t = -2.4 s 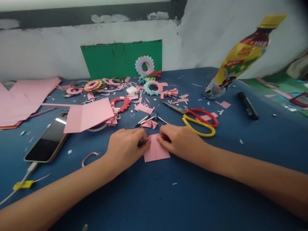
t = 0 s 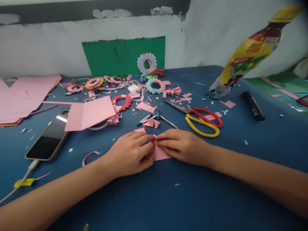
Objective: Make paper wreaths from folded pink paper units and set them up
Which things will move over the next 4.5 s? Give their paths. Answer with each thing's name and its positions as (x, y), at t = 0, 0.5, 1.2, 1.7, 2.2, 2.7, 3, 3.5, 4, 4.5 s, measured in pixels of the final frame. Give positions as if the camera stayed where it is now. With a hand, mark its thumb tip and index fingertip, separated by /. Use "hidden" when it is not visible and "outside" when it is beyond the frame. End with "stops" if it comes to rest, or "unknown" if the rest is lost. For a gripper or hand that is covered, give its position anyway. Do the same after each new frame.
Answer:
pink folded paper unit: (159, 151) (158, 152) (157, 149) (159, 149) (156, 144) (156, 144) (159, 143) (157, 143) stops
left hand: (154, 153)/(154, 149) (156, 161)/(158, 146) (156, 165)/(156, 148) (158, 173)/(153, 149) (151, 149)/(150, 152) (151, 147)/(147, 151) (152, 154)/(157, 155) (150, 161)/(150, 160) (151, 153)/(150, 153) (151, 146)/(149, 151)
right hand: (163, 148)/(157, 145) (162, 147)/(156, 147) (165, 146)/(158, 139) (161, 166)/(154, 137) (164, 146)/(166, 149) (163, 146)/(167, 149) (164, 146)/(165, 146) (171, 160)/(162, 154) (164, 157)/(167, 150) (162, 145)/(167, 147)

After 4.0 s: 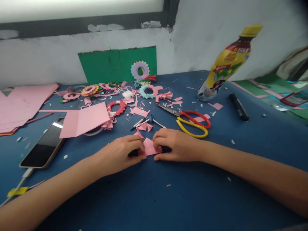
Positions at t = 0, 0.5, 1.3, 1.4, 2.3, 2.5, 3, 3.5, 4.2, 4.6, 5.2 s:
pink folded paper unit: (150, 147) (148, 146) (149, 146) (150, 146) (149, 145) (149, 147) (148, 145) (148, 150) (149, 148) (147, 159) (146, 159)
left hand: (144, 156)/(143, 156) (143, 149)/(142, 155) (141, 149)/(147, 151) (141, 150)/(148, 152) (141, 153)/(147, 155) (142, 158)/(145, 161) (147, 149)/(148, 142) (145, 152)/(145, 150) (147, 154)/(146, 150) (134, 162)/(142, 162) (138, 157)/(139, 162)
right hand: (156, 160)/(159, 153) (154, 148)/(159, 150) (153, 148)/(160, 144) (157, 147)/(160, 143) (158, 150)/(155, 153) (155, 152)/(154, 150) (153, 144)/(152, 143) (155, 151)/(153, 151) (152, 155)/(148, 146) (159, 157)/(157, 159) (155, 158)/(154, 159)

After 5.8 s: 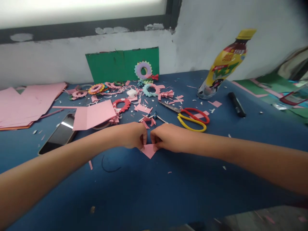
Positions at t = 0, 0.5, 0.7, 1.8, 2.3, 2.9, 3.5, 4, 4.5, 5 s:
pink folded paper unit: (150, 150) (151, 151) (151, 151) (149, 152) (150, 151) (150, 152) (154, 151) (152, 168) (153, 159) (152, 140)
left hand: (139, 147)/(144, 149) (138, 153)/(142, 156) (136, 156)/(142, 157) (140, 151)/(145, 153) (140, 155)/(143, 157) (149, 150)/(147, 151) (154, 149)/(157, 143) (155, 153)/(151, 153) (153, 162)/(149, 163) (156, 146)/(152, 147)
right hand: (157, 148)/(155, 147) (159, 149)/(156, 151) (163, 150)/(157, 153) (159, 150)/(156, 152) (165, 151)/(161, 153) (153, 152)/(153, 150) (151, 153)/(155, 140) (156, 163)/(156, 156) (157, 164)/(157, 162) (156, 144)/(156, 144)

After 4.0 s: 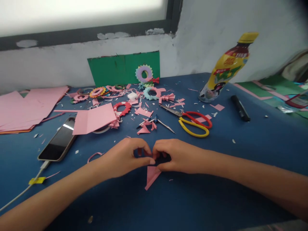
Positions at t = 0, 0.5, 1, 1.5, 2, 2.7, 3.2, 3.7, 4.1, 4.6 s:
pink folded paper unit: (152, 175) (153, 166) (152, 147) (148, 142) (150, 145) (156, 166) (155, 155) (157, 138) (173, 110) (175, 108)
left hand: (155, 160)/(152, 159) (154, 169)/(149, 170) (156, 153)/(152, 154) (154, 151)/(142, 147) (155, 153)/(155, 155) (161, 169)/(161, 175) (159, 159)/(159, 166) (155, 140)/(153, 136) (155, 97)/(156, 89) (155, 95)/(155, 85)
right hand: (156, 170)/(157, 162) (157, 171)/(158, 169) (157, 151)/(157, 151) (153, 148)/(154, 151) (154, 150)/(156, 154) (154, 160)/(162, 170) (154, 153)/(160, 161) (159, 143)/(161, 138) (173, 114)/(171, 110) (175, 111)/(174, 108)

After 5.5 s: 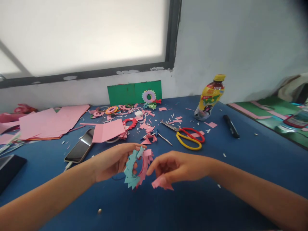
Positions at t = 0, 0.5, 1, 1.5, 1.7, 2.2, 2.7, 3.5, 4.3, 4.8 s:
pink folded paper unit: (161, 183) (159, 176) (166, 169) (150, 172) (150, 170) (166, 141) (151, 164) hidden hidden (156, 145)
light blue and pink paper wreath: (138, 167) (138, 172) (140, 173) (141, 166) (140, 164) (141, 163) (142, 162) (159, 170) (150, 171) (153, 169)
left hand: (143, 146)/(149, 150) (142, 154)/(148, 157) (141, 156)/(143, 155) (147, 167)/(146, 164) (146, 166)/(144, 163) (142, 159)/(139, 156) (138, 158)/(147, 155) (152, 163)/(151, 163) (150, 166)/(146, 161) (150, 166)/(150, 151)
right hand: (159, 185)/(147, 179) (156, 178)/(148, 173) (156, 161)/(161, 169) (150, 171)/(155, 180) (152, 170)/(154, 177) (160, 134)/(161, 136) (150, 161)/(148, 163) (155, 166)/(155, 172) (153, 163)/(151, 165) (155, 145)/(154, 143)

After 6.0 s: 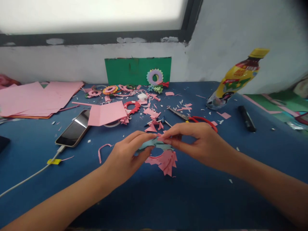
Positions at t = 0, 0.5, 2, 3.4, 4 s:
left hand: (149, 147)/(156, 137) (149, 145)/(154, 136) (149, 144)/(154, 135) (150, 143)/(152, 135) (150, 145)/(151, 141)
right hand: (168, 139)/(161, 139) (168, 135)/(163, 136) (165, 136)/(161, 138) (164, 131)/(159, 135) (168, 147)/(164, 151)

